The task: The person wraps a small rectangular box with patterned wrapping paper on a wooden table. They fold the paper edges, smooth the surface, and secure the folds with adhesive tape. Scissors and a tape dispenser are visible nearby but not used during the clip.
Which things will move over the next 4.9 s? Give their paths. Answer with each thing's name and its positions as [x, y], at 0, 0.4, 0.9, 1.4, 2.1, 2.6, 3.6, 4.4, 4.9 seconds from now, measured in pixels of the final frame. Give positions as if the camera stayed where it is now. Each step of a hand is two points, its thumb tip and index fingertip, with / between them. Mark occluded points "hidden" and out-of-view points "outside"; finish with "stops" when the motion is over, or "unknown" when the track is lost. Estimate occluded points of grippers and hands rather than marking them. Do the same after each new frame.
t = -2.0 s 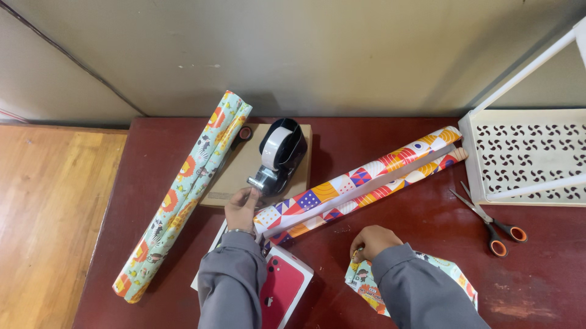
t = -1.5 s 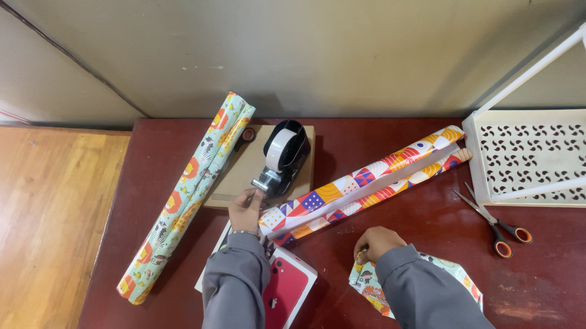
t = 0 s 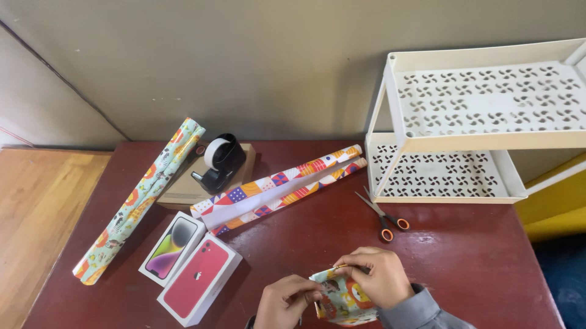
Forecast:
box wrapped in mint animal-print paper: [347, 298] [376, 311] [379, 311] [375, 312] [378, 316] [379, 318] [385, 313] [393, 303] [358, 258]
left hand: [318, 294]/[320, 286] [347, 304]/[341, 263] [350, 296]/[341, 283] [350, 292]/[338, 282] [359, 291]/[338, 276] [358, 301]/[355, 291] [352, 289]/[362, 280] [380, 277]/[379, 271] [294, 256]/[302, 246]
right hand: [343, 271]/[337, 261] [370, 284]/[361, 274] [370, 284]/[364, 274] [368, 285]/[362, 273] [368, 291]/[362, 278] [372, 288]/[367, 280] [382, 285]/[374, 272] [396, 273]/[390, 263] [433, 261]/[420, 235]

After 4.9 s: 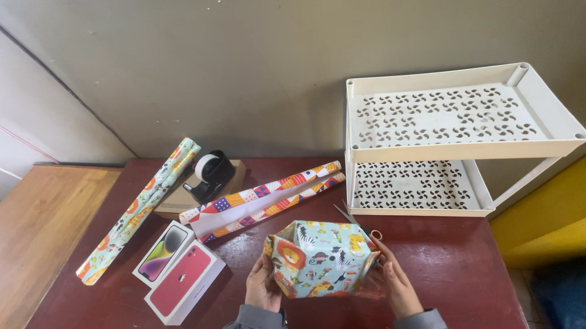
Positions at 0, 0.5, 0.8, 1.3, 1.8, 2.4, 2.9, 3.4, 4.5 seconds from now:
box wrapped in mint animal-print paper: [320, 260] [321, 273] [331, 279] [332, 285] [331, 287] [331, 287] [332, 286] [328, 285] [320, 287]
left hand: [263, 258]/[273, 250] [263, 270]/[267, 259] [277, 290]/[283, 278] [278, 293]/[286, 280] [284, 293]/[289, 285] [287, 286]/[289, 285] [278, 295]/[276, 274] [278, 284]/[276, 285] [272, 290]/[277, 288]
right hand: [385, 260]/[377, 238] [377, 269]/[376, 262] [384, 275]/[381, 268] [387, 287]/[381, 276] [374, 292]/[371, 283] [374, 291]/[368, 278] [393, 296]/[385, 267] [381, 289]/[380, 290] [371, 285]/[372, 295]

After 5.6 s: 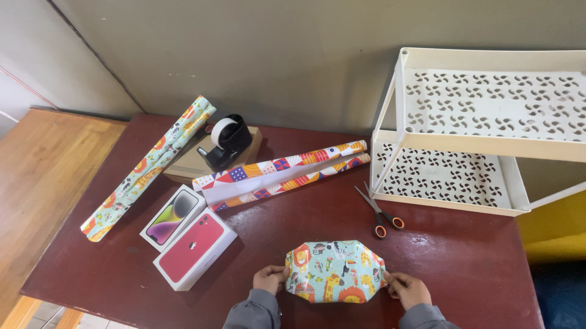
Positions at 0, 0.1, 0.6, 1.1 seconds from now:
right hand: [387, 274]/[385, 280] [386, 274]/[385, 280] [394, 272]/[391, 281] [402, 259]/[396, 273]

